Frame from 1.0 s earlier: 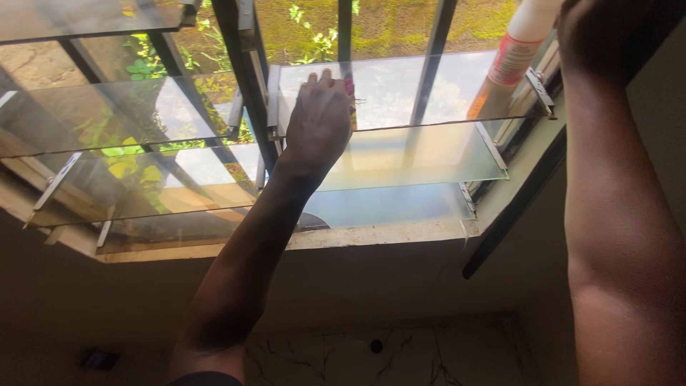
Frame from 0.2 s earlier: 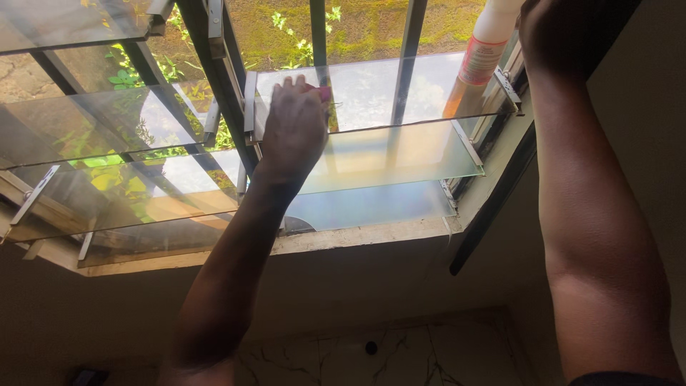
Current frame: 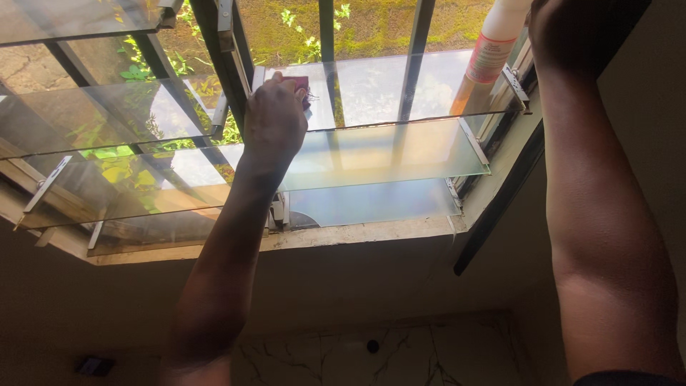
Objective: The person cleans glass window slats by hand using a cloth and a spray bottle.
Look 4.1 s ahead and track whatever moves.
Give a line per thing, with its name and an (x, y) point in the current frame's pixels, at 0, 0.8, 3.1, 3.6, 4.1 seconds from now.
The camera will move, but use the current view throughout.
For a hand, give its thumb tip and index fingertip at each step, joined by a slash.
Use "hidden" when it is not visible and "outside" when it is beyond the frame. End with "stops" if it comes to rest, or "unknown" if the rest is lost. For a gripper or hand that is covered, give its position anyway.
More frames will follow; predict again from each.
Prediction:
dark pink cleaning cloth: (297, 87) (339, 86) (311, 83) (330, 78) (337, 79)
left hand: (303, 91)/(297, 92) (346, 98)/(339, 94) (317, 96)/(297, 76) (334, 83)/(323, 79) (336, 90)/(326, 86)
right hand: outside (540, 5)/outside unknown

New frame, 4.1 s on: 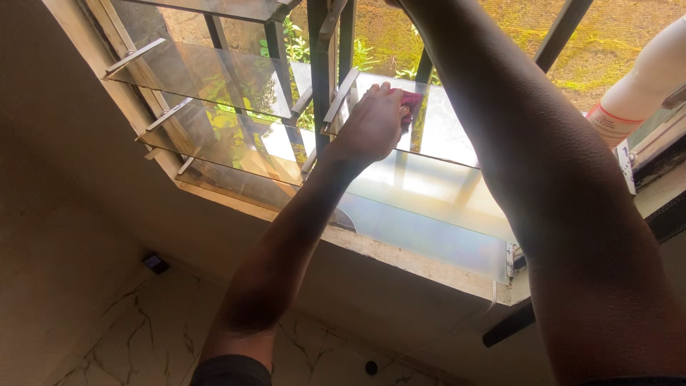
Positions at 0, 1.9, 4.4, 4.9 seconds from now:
dark pink cleaning cloth: (407, 103) (357, 110) (357, 114) (379, 91)
left hand: (402, 112)/(395, 106) (367, 124)/(363, 109) (360, 132)/(357, 109) (382, 88)/(373, 90)

